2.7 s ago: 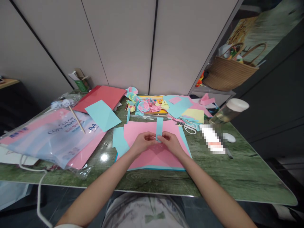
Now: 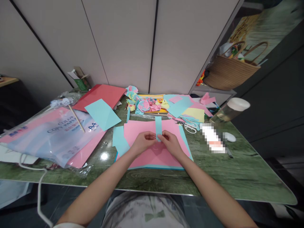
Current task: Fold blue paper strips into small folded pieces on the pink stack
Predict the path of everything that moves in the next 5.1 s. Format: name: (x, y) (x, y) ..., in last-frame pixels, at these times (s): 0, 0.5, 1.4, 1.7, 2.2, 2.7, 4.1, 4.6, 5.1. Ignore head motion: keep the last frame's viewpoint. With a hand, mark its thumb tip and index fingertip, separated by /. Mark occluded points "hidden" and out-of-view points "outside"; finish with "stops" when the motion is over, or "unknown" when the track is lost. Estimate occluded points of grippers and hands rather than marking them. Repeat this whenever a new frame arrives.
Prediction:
light blue paper strip: (159, 129) (159, 129) (157, 130) (157, 130) (156, 130) (155, 131) (154, 130) (152, 129) (155, 130)
left hand: (158, 141)/(158, 138) (155, 142)/(157, 137) (159, 141)/(156, 138) (160, 140)/(156, 138) (158, 138)/(156, 136) (155, 136)/(152, 134) (157, 137)/(156, 134) (155, 136)/(154, 133) (157, 139)/(155, 135)

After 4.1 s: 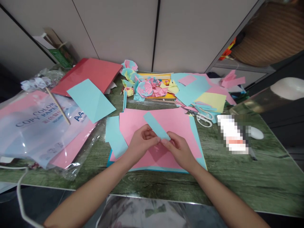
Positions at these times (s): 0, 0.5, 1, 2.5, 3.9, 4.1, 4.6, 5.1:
light blue paper strip: (157, 127) (155, 125) (159, 127) (162, 135) (166, 153) (166, 153) (166, 152) (155, 147)
right hand: (164, 139)/(164, 145) (163, 141)/(163, 144) (164, 142)/(169, 144) (170, 141)/(163, 136) (168, 143)/(162, 142) (168, 139)/(164, 138) (166, 137)/(166, 140) (166, 137)/(166, 141)

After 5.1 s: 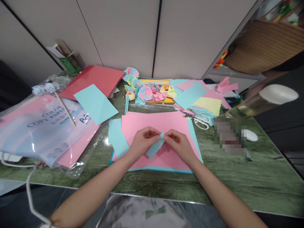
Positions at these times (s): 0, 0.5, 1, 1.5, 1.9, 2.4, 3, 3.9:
light blue paper strip: (155, 147) (156, 147) (156, 147) (157, 147) (158, 148) (155, 148) (154, 152) (155, 158)
left hand: (161, 137)/(160, 135) (162, 139)/(161, 136) (163, 140)/(162, 137) (163, 141)/(162, 139) (164, 142)/(163, 140) (163, 141)/(161, 138) (161, 138)/(161, 136) (160, 140)/(159, 143)
right hand: (165, 137)/(165, 141) (165, 138)/(165, 139) (165, 137)/(165, 139) (166, 138)/(165, 139) (167, 137)/(166, 140) (165, 137)/(165, 141) (162, 140)/(163, 145) (161, 143)/(162, 147)

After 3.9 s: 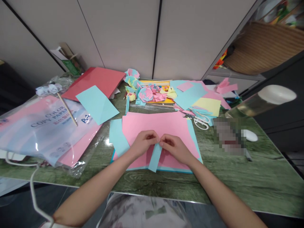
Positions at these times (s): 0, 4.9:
light blue paper strip: (155, 157) (169, 142)
left hand: (160, 140)/(159, 142) (159, 137)/(159, 134)
right hand: (161, 143)/(162, 147) (235, 130)/(232, 128)

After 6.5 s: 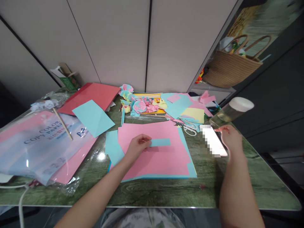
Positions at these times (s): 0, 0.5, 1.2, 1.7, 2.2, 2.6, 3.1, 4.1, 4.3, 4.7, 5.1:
light blue paper strip: (160, 142) (161, 143) (161, 144) (160, 142) (156, 146) (153, 146) (150, 150) stops
left hand: (151, 142)/(150, 140) (151, 142)/(151, 140) (153, 143)/(152, 141) (152, 143)/(151, 143) (158, 147)/(157, 145) (155, 145)/(157, 143) (155, 143)/(156, 148) (157, 145)/(158, 150) (156, 144)/(158, 150) stops

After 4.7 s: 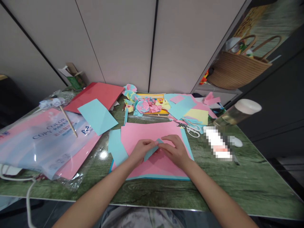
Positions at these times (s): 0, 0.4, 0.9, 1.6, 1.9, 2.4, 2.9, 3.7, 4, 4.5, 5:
right hand: (163, 147)/(159, 146) (163, 140)/(162, 144) (162, 143)/(162, 147) (162, 144)/(161, 147) (161, 144)/(161, 147) (163, 143)/(163, 147) (161, 145)/(161, 148) (163, 144)/(162, 147) (163, 143)/(162, 146) (161, 146)/(160, 149) (160, 145)/(159, 148)

